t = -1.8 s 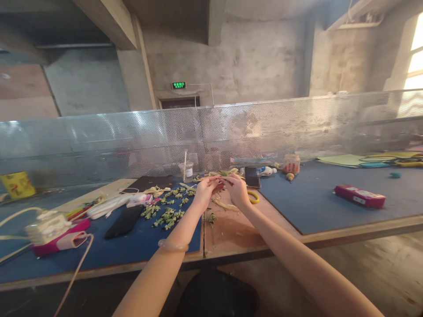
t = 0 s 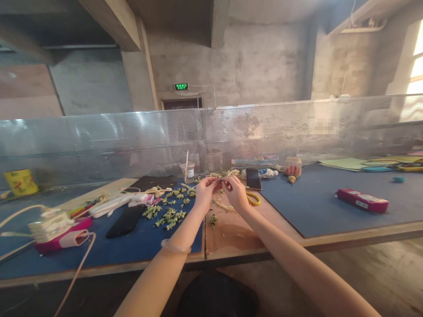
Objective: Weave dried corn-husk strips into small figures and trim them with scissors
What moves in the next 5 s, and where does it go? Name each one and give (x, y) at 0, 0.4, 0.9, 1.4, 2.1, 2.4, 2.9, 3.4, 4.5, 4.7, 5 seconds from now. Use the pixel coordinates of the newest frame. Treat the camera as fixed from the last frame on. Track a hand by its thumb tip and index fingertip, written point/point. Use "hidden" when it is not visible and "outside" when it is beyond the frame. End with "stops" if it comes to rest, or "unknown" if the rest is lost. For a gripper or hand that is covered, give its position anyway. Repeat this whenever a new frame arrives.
left hand: (220, 180)/(218, 180) (222, 184)/(223, 181) (223, 184)/(224, 183) (222, 183)/(224, 183) (223, 182)/(223, 184) (222, 183)/(222, 179) (222, 185)/(224, 182) (221, 186)/(222, 184) (224, 188)/(226, 188) (223, 186)/(224, 188) (221, 183)/(222, 185)

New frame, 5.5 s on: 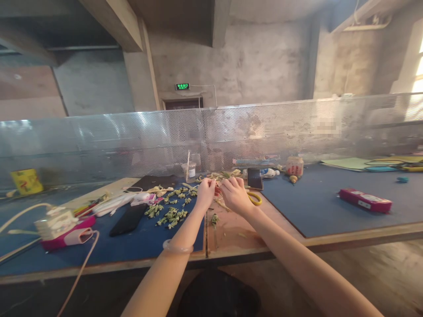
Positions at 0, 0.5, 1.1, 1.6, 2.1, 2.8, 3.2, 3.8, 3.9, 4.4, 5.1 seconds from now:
scissors with red and yellow handles: (251, 199) (251, 199) (251, 199) (242, 199) (242, 188) (225, 184) stops
woven corn-husk strip figure: (219, 183) (219, 184) (217, 185) (219, 188) (218, 179) (209, 178) stops
left hand: (216, 180)/(216, 184) (216, 180)/(215, 184) (217, 185)/(217, 187) (215, 182)/(215, 184) (213, 180)/(213, 180) (205, 177)/(205, 177) (204, 177)/(205, 176) (208, 178)/(209, 178) stops
right hand: (223, 191)/(220, 191) (219, 191)/(224, 189) (223, 197)/(220, 196) (243, 194)/(249, 193) (244, 191)/(247, 193) (225, 190)/(232, 182) stops

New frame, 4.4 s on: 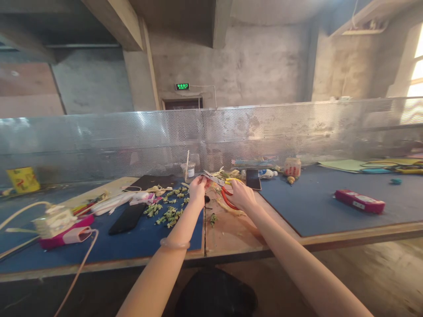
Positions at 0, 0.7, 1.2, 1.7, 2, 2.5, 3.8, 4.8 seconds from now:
scissors with red and yellow handles: (223, 186) (222, 186) (222, 186) (223, 186) (222, 186) (223, 187) (225, 186) (232, 189)
woven corn-husk strip figure: (209, 179) (209, 179) (208, 179) (208, 179) (208, 179) (208, 180) (209, 181) (214, 187)
left hand: (207, 177)/(208, 177) (207, 177)/(207, 178) (207, 177)/(207, 178) (207, 177)/(207, 177) (207, 177)/(207, 178) (207, 177)/(207, 177) (210, 180)/(210, 180) (215, 189)/(217, 186)
right hand: (223, 191)/(229, 183) (224, 191)/(230, 185) (224, 191)/(230, 186) (224, 191)/(231, 187) (224, 191)/(230, 187) (223, 191)/(230, 187) (226, 189)/(231, 184) (234, 191)/(236, 185)

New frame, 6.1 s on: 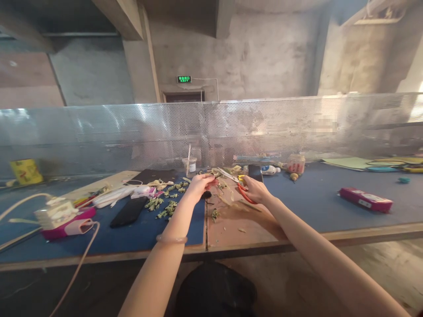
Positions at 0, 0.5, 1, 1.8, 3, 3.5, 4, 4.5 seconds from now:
scissors with red and yellow handles: (239, 183) (236, 184) (234, 184) (233, 186) (240, 181) (238, 181) (241, 195) (239, 198)
right hand: (238, 187)/(242, 185) (235, 188)/(242, 188) (234, 188)/(241, 190) (233, 189)/(239, 192) (236, 183)/(241, 186) (235, 185)/(242, 185) (235, 188)/(241, 204) (232, 191)/(238, 206)

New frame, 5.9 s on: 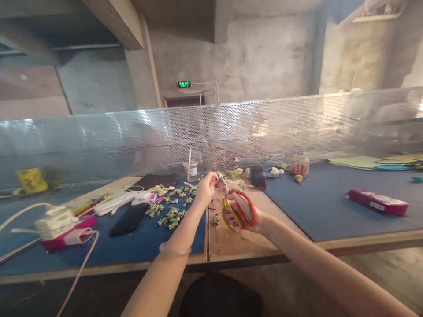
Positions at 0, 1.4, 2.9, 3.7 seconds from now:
scissors with red and yellow handles: (235, 204) (237, 191) (281, 211) (281, 211)
woven corn-husk strip figure: (219, 180) (219, 185) (222, 177) (221, 188)
right hand: (228, 200)/(234, 213) (233, 185)/(236, 199) (257, 187)/(258, 190) (232, 182)/(230, 191)

